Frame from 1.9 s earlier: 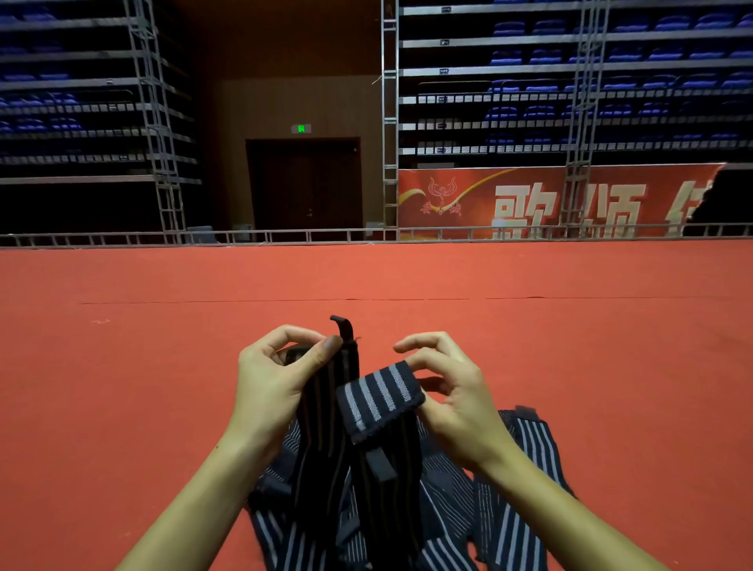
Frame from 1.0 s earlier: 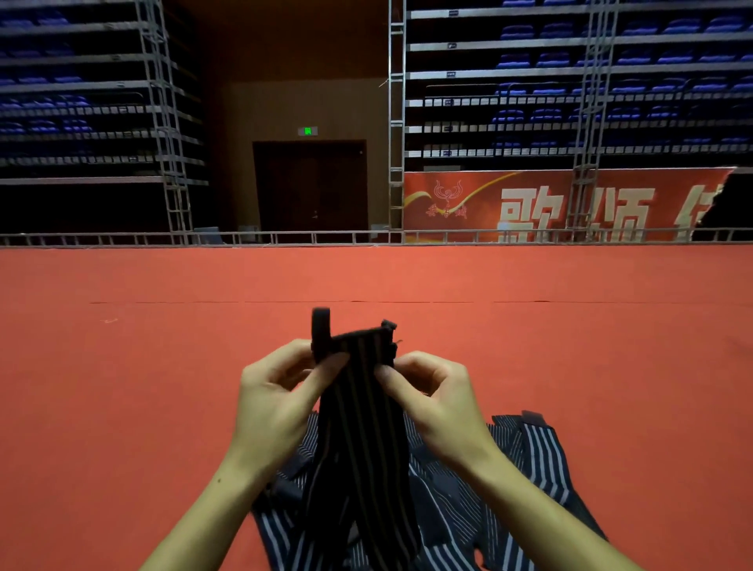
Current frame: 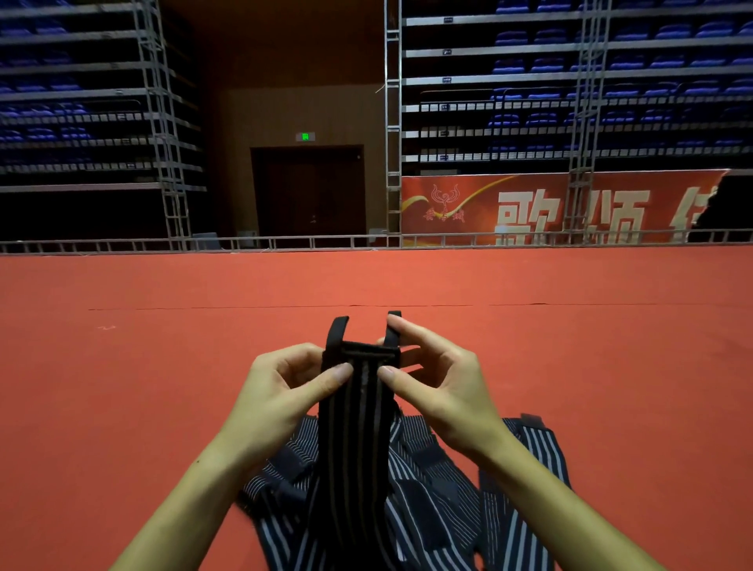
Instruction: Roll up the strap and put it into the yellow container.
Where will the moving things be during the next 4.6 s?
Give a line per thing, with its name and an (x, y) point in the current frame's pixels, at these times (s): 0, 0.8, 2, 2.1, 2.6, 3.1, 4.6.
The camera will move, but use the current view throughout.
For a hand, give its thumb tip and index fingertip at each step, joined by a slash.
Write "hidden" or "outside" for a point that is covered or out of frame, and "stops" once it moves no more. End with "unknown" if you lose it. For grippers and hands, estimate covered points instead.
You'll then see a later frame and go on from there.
black straps with grey stripes (stacked pair): (355, 445) (351, 431) (357, 369) (356, 370) (358, 348) (352, 375) (345, 425)
left hand: (343, 369)/(347, 370) (340, 328)/(321, 304) (328, 373)/(317, 333) (323, 389)/(311, 342) (337, 379)/(320, 332) (349, 330)/(310, 272) (338, 353)/(315, 295)
right hand: (384, 371)/(392, 317) (377, 349)/(383, 292) (386, 216)/(410, 160) (390, 220)/(411, 163) (385, 213)/(407, 163) (368, 241)/(396, 212) (360, 332)/(391, 289)

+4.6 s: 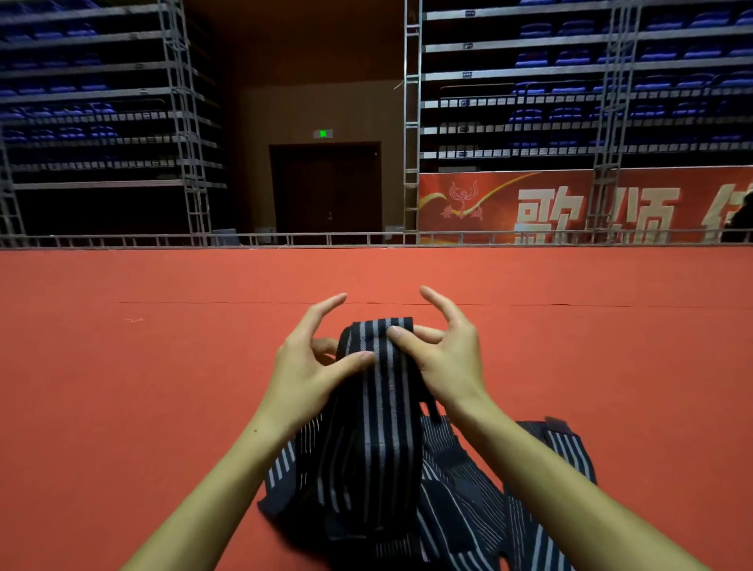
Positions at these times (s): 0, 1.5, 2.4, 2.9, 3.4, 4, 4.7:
black straps with grey stripes (stacked pair): (376, 424) (420, 367) (439, 360) (445, 358) (477, 333) (439, 368) (424, 401)
left hand: (370, 352)/(347, 293) (327, 419)/(335, 353) (400, 443)/(393, 361) (412, 446)/(375, 354) (359, 461)/(357, 375) (430, 365)/(400, 304) (419, 324)/(407, 270)
right hand: (391, 331)/(422, 288) (444, 287)/(475, 237) (461, 276)/(494, 231) (471, 276)/(505, 230) (501, 257)/(537, 214) (457, 293)/(493, 243) (438, 313)/(464, 270)

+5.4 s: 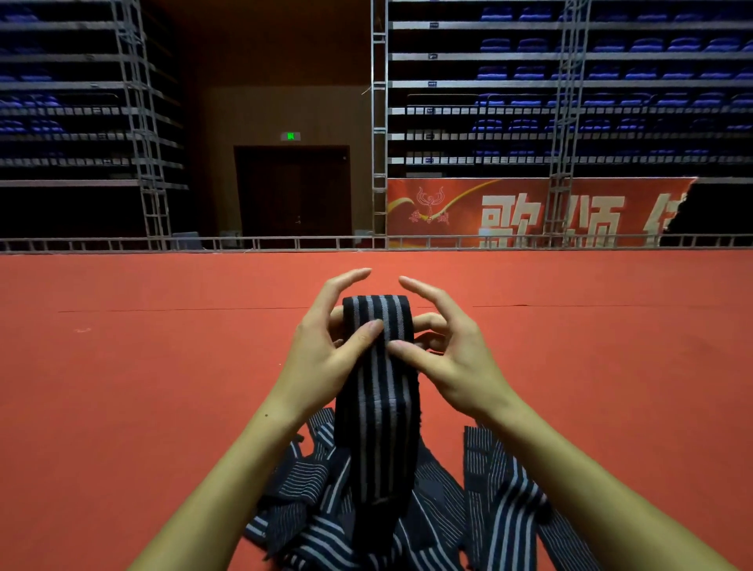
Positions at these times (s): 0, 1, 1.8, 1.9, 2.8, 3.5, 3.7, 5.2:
black straps with grey stripes (stacked pair): (379, 400) (373, 398) (324, 397) (323, 395) (328, 385) (302, 372) (302, 372) (320, 408)
left hand: (376, 323)/(368, 272) (359, 316)/(351, 281) (332, 317)/(305, 267) (336, 318)/(308, 267) (326, 305)/(307, 270) (308, 310)/(284, 274) (311, 312)/(285, 278) (326, 326)/(305, 243)
right hand: (393, 341)/(405, 275) (393, 356)/(404, 278) (363, 374)/(358, 353) (365, 367)/(362, 353) (371, 383)/(363, 341) (349, 353)/(371, 297) (357, 355)/(374, 298) (347, 311)/(358, 245)

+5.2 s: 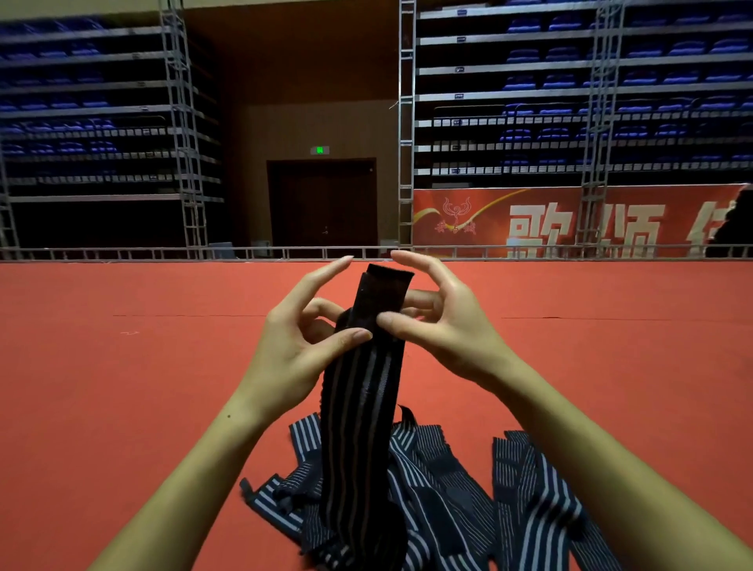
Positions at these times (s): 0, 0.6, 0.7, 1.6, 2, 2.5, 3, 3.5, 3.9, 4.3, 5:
black straps with grey stripes (stacked pair): (361, 406) (382, 423) (382, 424) (395, 438) (404, 446) (405, 458) (423, 519) outside outside outside outside
left hand: (368, 331)/(350, 256) (348, 297)/(366, 297) (336, 286)/(371, 308) (391, 357)/(377, 322) (395, 353)/(396, 356) (404, 374)/(401, 352) (411, 379)/(414, 365) (437, 482)/(431, 414) outside/(438, 509) outside outside
right hand: (386, 318)/(396, 257) (399, 333)/(416, 268) (401, 339)/(409, 276) (411, 358)/(401, 334) (418, 369)/(409, 352) (437, 385)/(425, 357) (443, 395)/(438, 371) (477, 450)/(466, 394) outside/(520, 506) outside outside

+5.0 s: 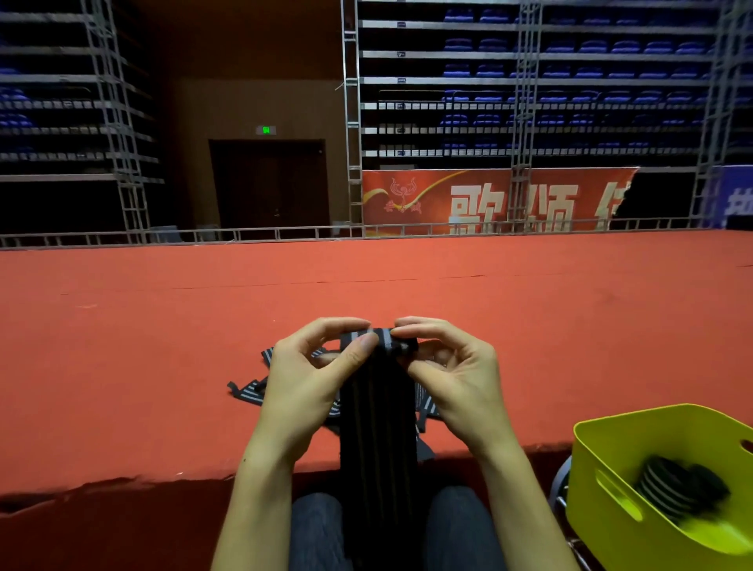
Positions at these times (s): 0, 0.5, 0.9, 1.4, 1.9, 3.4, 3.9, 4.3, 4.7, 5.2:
black straps with grey stripes (stacked pair): (379, 418) (381, 409) (369, 399) (389, 400) (390, 410) (390, 402) (390, 402) (383, 395) (388, 387) (386, 377)
left hand: (370, 342)/(368, 331) (371, 358)/(363, 333) (369, 345)/(372, 327) (374, 352)/(367, 312) (372, 334)/(378, 332) (380, 374)/(379, 332) (376, 344)/(378, 325) (376, 365)/(369, 339) (373, 344)/(368, 325) (375, 358)/(366, 332)
right hand: (404, 364)/(396, 338) (398, 355)/(401, 312) (395, 352)/(416, 299) (402, 354)/(417, 316) (410, 373)/(420, 347) (415, 352)/(409, 320) (411, 360)/(408, 326) (407, 351)/(405, 316) (406, 367)/(415, 325) (408, 354)/(414, 312)

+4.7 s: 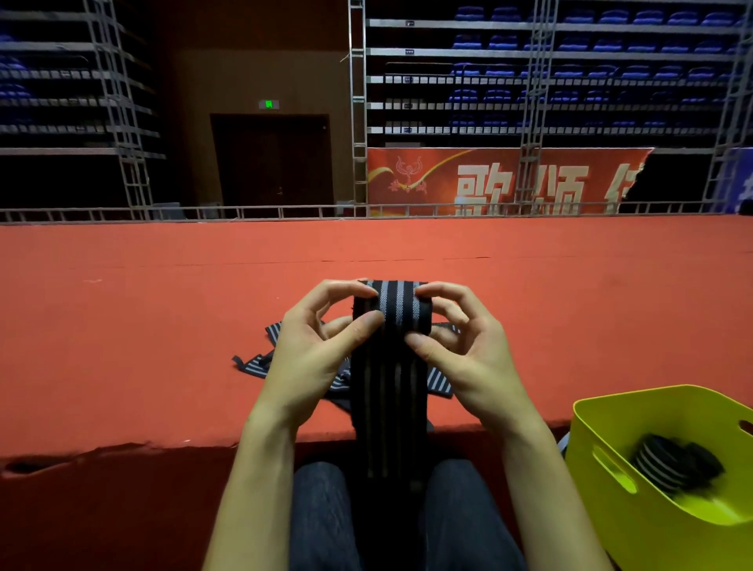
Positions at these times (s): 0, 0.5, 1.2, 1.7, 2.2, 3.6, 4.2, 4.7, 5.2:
black straps with grey stripes (stacked pair): (391, 359) (389, 348) (386, 360) (382, 361) (387, 346) (394, 335) (390, 335) (388, 330) (417, 330)
left hand: (376, 316)/(372, 298) (378, 329)/(370, 303) (377, 314)/(372, 292) (375, 342)/(370, 311) (373, 318)/(369, 283) (368, 300)/(371, 302) (374, 335)/(367, 293) (377, 338)/(371, 292) (405, 345)/(389, 297)
right hand: (409, 340)/(419, 298) (412, 327)/(419, 285) (408, 350)/(410, 312) (409, 338)/(412, 291) (403, 349)/(418, 285) (405, 357)/(412, 314) (416, 334)/(415, 301) (401, 362)/(411, 299) (428, 357)/(441, 295)

